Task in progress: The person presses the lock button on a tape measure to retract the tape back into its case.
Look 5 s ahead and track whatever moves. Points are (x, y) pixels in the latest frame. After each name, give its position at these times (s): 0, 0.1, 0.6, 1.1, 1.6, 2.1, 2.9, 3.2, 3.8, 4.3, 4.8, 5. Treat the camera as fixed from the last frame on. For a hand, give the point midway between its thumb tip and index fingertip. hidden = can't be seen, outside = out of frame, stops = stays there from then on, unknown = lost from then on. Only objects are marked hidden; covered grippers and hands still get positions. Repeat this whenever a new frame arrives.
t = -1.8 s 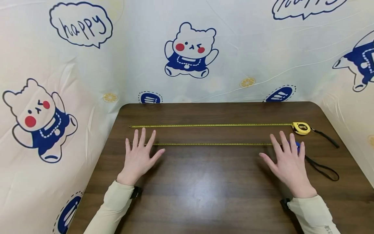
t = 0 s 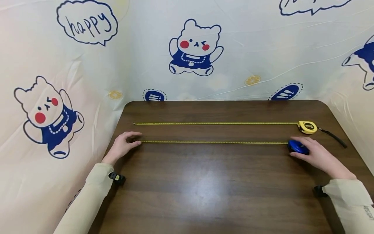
blue tape measure: (298, 148) (298, 148) (298, 148) (299, 148) (301, 149) (302, 144) (295, 142) (293, 144) (290, 145) (286, 144) (282, 144) (280, 144)
left hand: (135, 138) (134, 138) (131, 140) (131, 140) (132, 141) (130, 137) (137, 136) (139, 137) (144, 137) (150, 138) (156, 137) (158, 138)
right hand: (286, 147) (286, 147) (287, 148) (288, 148) (289, 150) (290, 148) (284, 142) (283, 143) (279, 145) (276, 145) (272, 144) (270, 145)

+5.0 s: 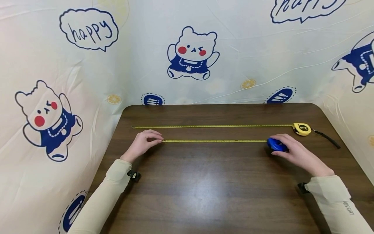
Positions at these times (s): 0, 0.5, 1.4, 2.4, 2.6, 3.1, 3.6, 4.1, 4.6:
blue tape measure: (276, 146) (272, 146) (267, 145) (259, 146) (258, 146) (254, 146) (250, 146) (247, 147) (241, 149)
left hand: (156, 141) (162, 141) (173, 141) (182, 142) (184, 142) (190, 142) (194, 142) (200, 142) (204, 144)
right hand: (267, 146) (263, 146) (257, 146) (249, 146) (248, 147) (245, 147) (240, 147) (236, 148) (231, 150)

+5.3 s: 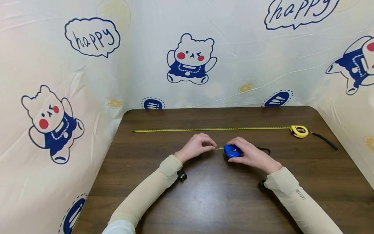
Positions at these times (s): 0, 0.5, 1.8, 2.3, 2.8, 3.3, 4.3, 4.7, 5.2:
blue tape measure: (233, 151) (232, 154) (231, 155) (238, 153) (258, 153) (274, 153) (282, 153) stops
left hand: (211, 148) (214, 150) (215, 151) (208, 147) (193, 144) (181, 148) (166, 146) (164, 146) (159, 144)
right hand: (222, 153) (222, 156) (221, 156) (228, 155) (248, 154) (265, 153) (272, 154) (273, 155) (277, 150)

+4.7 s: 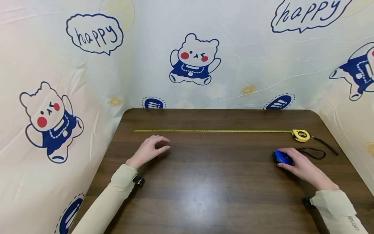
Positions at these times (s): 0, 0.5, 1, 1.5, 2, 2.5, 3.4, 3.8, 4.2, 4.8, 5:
yellow tape measure: (300, 135) (300, 135) (300, 135) (300, 135) (300, 136) (300, 135) (300, 135) (300, 136) (302, 136) (308, 137) (309, 138)
left hand: (164, 146) (159, 144) (154, 141) (144, 134) (137, 131) (132, 129) (130, 129) (129, 130) stops
right hand: (273, 159) (278, 154) (282, 147) (287, 140) (288, 136) (291, 135) (293, 135) (293, 136) (294, 137) (298, 140) (299, 142)

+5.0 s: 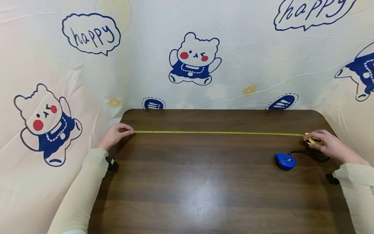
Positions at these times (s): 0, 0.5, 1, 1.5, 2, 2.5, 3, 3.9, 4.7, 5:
yellow tape measure: (313, 140) (313, 139) (312, 138) (306, 138) (300, 138) (296, 137) (292, 138) (284, 139) (276, 139) (273, 139)
left hand: (127, 131) (126, 132) (127, 132) (131, 133) (136, 133) (143, 134) (149, 133) (156, 133) (160, 133) (161, 133)
right hand: (302, 144) (304, 144) (302, 138) (296, 139) (290, 139) (286, 138) (281, 139) (274, 141) (266, 141) (263, 140)

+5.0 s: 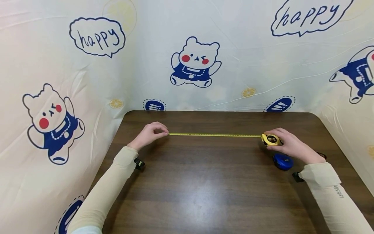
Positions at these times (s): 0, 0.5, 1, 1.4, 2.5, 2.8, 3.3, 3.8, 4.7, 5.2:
yellow tape measure: (271, 140) (267, 140) (262, 141) (258, 140) (248, 141) (246, 140) (242, 141) (236, 141) (228, 141) (225, 141)
left hand: (162, 134) (166, 133) (170, 134) (172, 134) (179, 135) (182, 135) (186, 136) (189, 137) (193, 138) (196, 138)
right hand: (262, 141) (257, 142) (252, 141) (248, 141) (239, 142) (237, 142) (232, 142) (227, 143) (218, 144) (214, 144)

